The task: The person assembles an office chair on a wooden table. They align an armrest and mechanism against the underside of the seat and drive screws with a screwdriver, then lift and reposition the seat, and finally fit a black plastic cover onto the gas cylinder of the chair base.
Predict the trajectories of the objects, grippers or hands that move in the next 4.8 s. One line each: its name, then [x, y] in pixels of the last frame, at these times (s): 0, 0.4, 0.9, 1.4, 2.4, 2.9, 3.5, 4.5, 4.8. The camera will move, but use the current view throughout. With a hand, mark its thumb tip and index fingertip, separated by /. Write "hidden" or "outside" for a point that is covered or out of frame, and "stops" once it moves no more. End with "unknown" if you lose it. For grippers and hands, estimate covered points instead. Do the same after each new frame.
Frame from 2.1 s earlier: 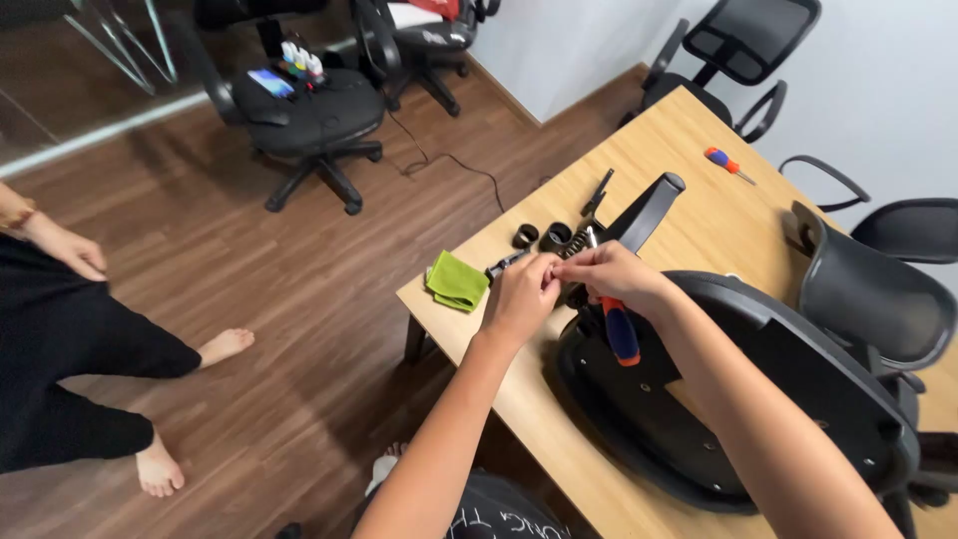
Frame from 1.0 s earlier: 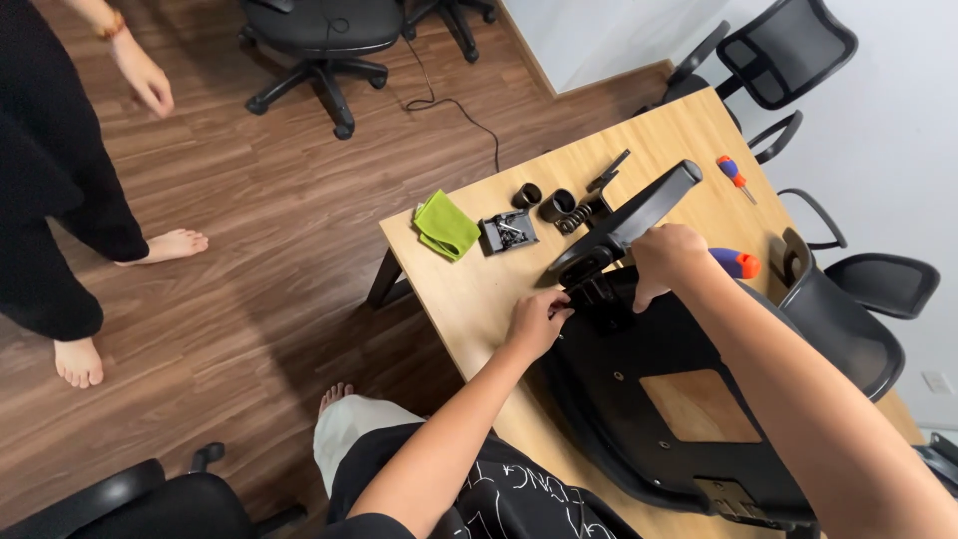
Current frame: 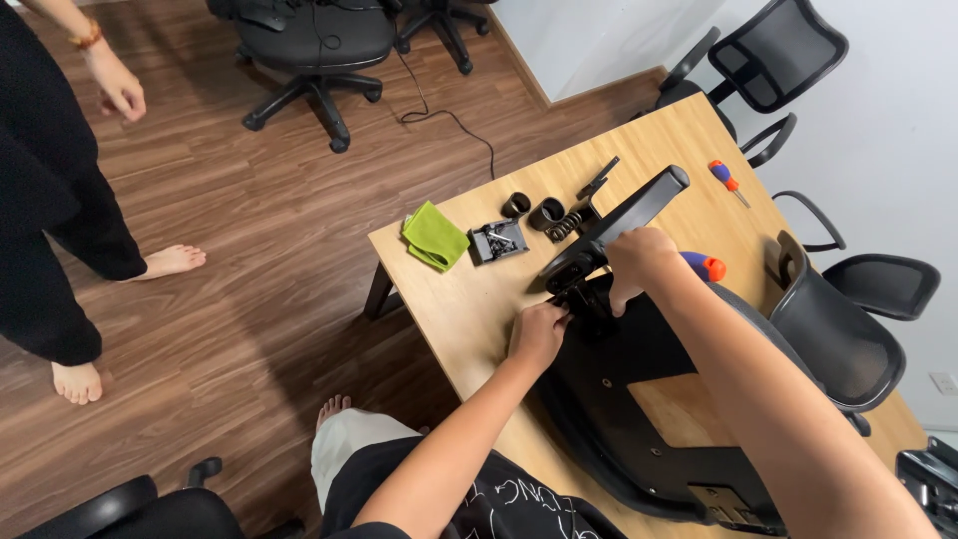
orange and blue screwdriver: [689, 264] [697, 268] [708, 274] [703, 268] [697, 265] [695, 263] [693, 267] [720, 274] [711, 277]
left hand: [566, 315]/[567, 314] [559, 317]/[566, 316] [558, 316]/[562, 310] [558, 327]/[565, 322] [556, 315]/[555, 302] [549, 328]/[563, 316] [555, 310]/[552, 314] [554, 316]/[548, 294] [551, 318]/[547, 297]
right hand: [624, 314]/[631, 282] [627, 313]/[632, 288] [635, 308]/[638, 290] [635, 306]/[640, 289] [629, 305]/[632, 289] [627, 304]/[625, 284] [625, 309]/[631, 291] [606, 317]/[583, 233] [604, 313]/[582, 237]

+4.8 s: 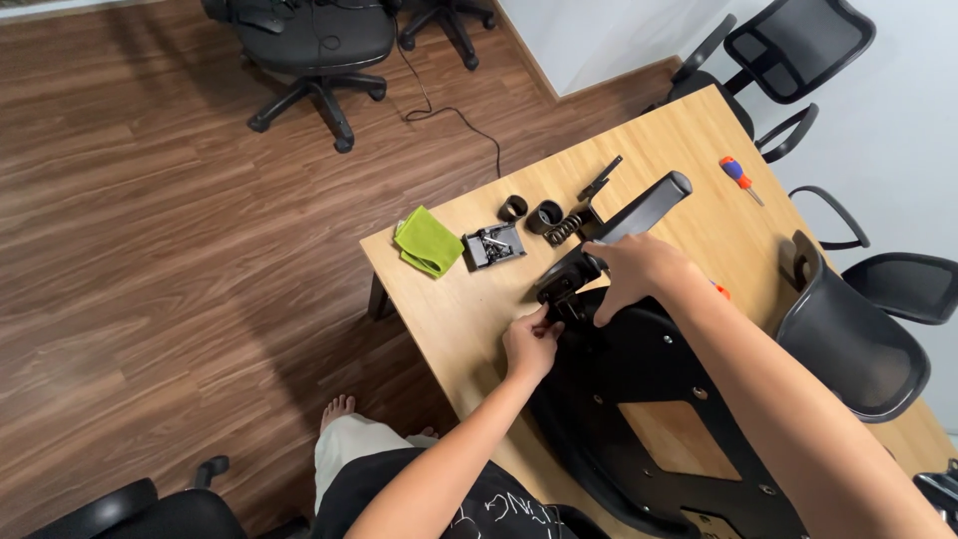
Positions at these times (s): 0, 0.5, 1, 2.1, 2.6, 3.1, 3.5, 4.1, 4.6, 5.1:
orange and blue screwdriver: [720, 290] [728, 289] [722, 283] [698, 293] [650, 328] [601, 233] [530, 337] [456, 339] [455, 317] [454, 312]
black armrest with metal bracket: [617, 234] [625, 231] [623, 232] [632, 235] [634, 215] [603, 202] [600, 200] [595, 197] [595, 190] [594, 187]
black chair seat: [677, 422] [677, 422] [677, 422] [677, 422] [677, 422] [677, 422] [623, 388] [602, 381] [596, 372] [599, 369]
left hand: [557, 326]/[553, 305] [557, 325]/[555, 300] [554, 330]/[563, 326] [555, 307]/[550, 265] [531, 299]/[598, 262] [519, 289]/[588, 278] [518, 284]/[589, 267] [513, 272]/[585, 268] [507, 262]/[567, 263] [507, 260]/[573, 261]
right hand: [607, 326]/[587, 246] [615, 323]/[597, 257] [615, 321]/[592, 256] [613, 279]/[595, 232] [595, 247]/[610, 190] [582, 261]/[592, 251] [545, 288]/[540, 298] [463, 313]/[470, 317] [467, 294]/[475, 299] [468, 291]/[478, 298]

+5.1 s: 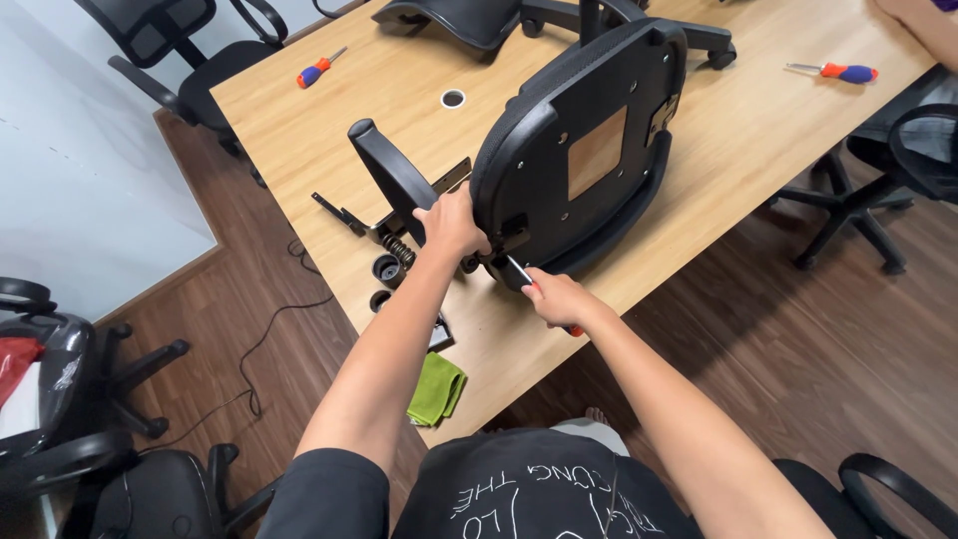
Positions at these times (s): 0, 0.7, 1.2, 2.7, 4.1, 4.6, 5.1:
right hand: [525, 286]/[523, 277] [523, 291]/[518, 279] [523, 290]/[521, 273] [530, 288]/[532, 292] [538, 279]/[545, 293] [523, 291]/[547, 284] [529, 297]/[552, 283]

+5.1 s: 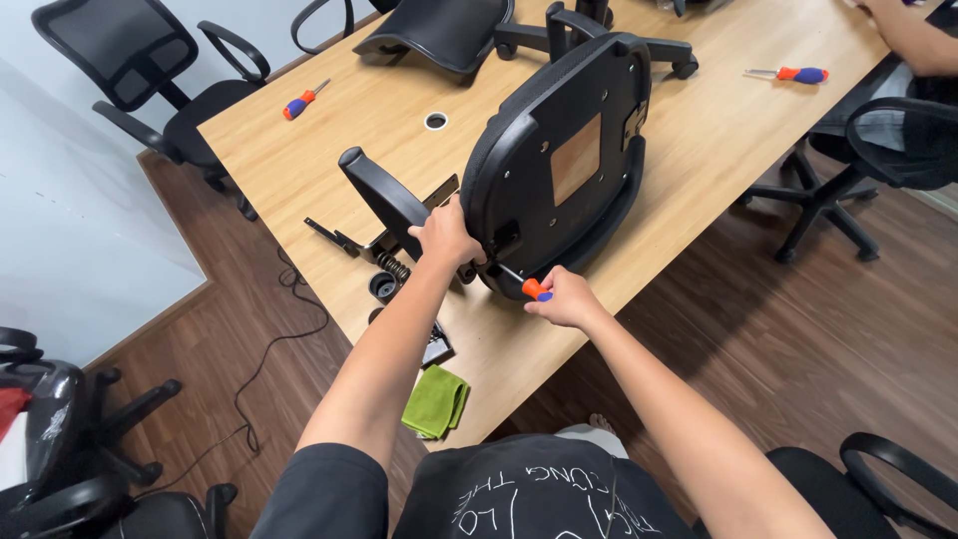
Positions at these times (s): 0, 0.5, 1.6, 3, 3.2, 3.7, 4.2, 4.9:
orange and blue screwdriver: [536, 290] [532, 287] [503, 282] [465, 306] [465, 306] [469, 301] [479, 301] [568, 270]
black armrest with metal bracket: [391, 201] [390, 201] [381, 201] [410, 206] stops
small metal screw: hidden hidden hidden [419, 320] [419, 319] [423, 314] [421, 313] [480, 270]
left hand: [482, 263]/[460, 207] [480, 262]/[459, 207] [449, 242]/[429, 213] [422, 330]/[418, 327] [421, 328]/[415, 328] [418, 319]/[421, 307] [407, 314]/[412, 313] [516, 238]/[519, 244]
right hand: [526, 305]/[547, 290] [520, 296]/[540, 298] [502, 290]/[506, 285] [464, 312]/[470, 306] [464, 312]/[470, 307] [468, 307]/[469, 312] [476, 307]/[479, 315] [566, 272]/[559, 280]

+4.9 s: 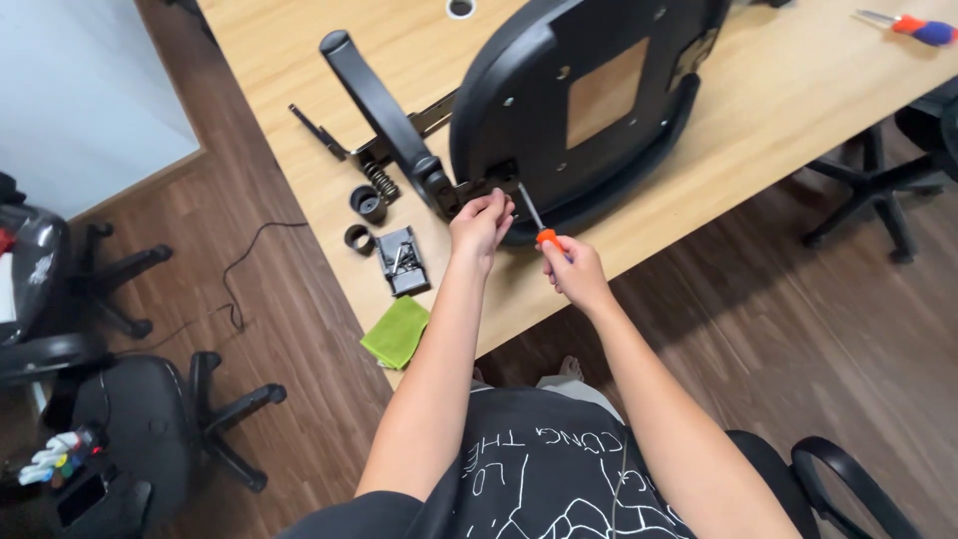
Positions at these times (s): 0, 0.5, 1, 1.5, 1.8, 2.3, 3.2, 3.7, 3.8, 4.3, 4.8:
small metal screw: [455, 217] [504, 192] [506, 193] [511, 195] [511, 195] [512, 196] [512, 196] [515, 193] stops
left hand: [499, 190]/[503, 196] [495, 183]/[506, 187] [501, 188]/[509, 189] [509, 192]/[512, 189] [509, 198]/[509, 193] [509, 196]/[509, 192] [507, 197]/[513, 194] [510, 194]/[515, 192] [513, 196]/[520, 191] stops
right hand: [545, 243]/[537, 248] [536, 250]/[539, 264] [538, 253]/[545, 267] [540, 254]/[547, 270] [540, 255]/[548, 270] [539, 257]/[544, 266] [530, 259]/[548, 257] [545, 244]/[539, 262] [547, 242]/[539, 263] [543, 250]/[542, 263] [536, 250]/[544, 258]

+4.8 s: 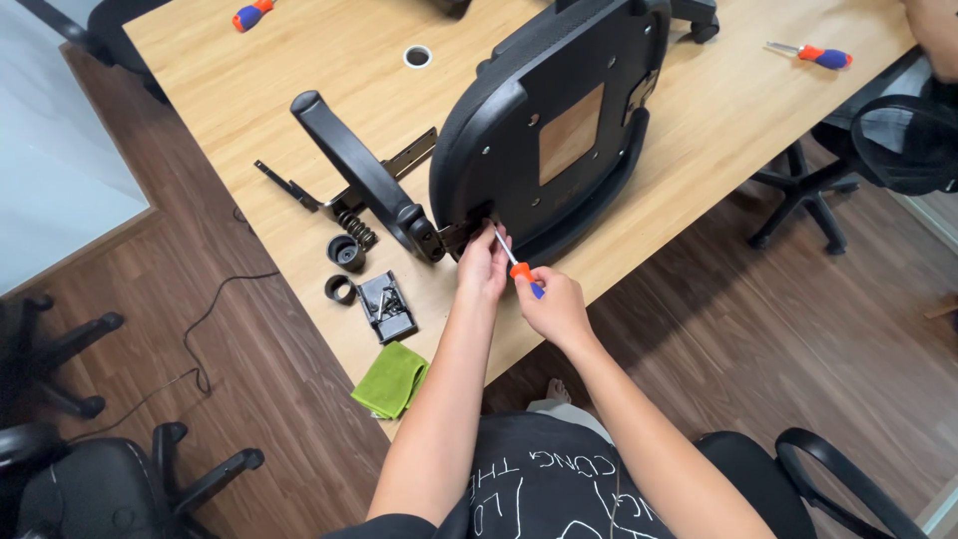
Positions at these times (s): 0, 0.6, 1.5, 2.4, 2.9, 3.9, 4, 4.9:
left hand: [489, 224]/[491, 219] [477, 226]/[474, 221] [469, 214]/[434, 156] [468, 214]/[431, 160] [457, 221]/[426, 171] [412, 192]/[416, 200] stops
right hand: [517, 277]/[525, 283] [523, 264]/[520, 284] [516, 267]/[520, 259] [520, 260]/[523, 280] [521, 263]/[525, 240] [517, 257]/[512, 242] [515, 258]/[512, 243] [512, 268]/[508, 249]

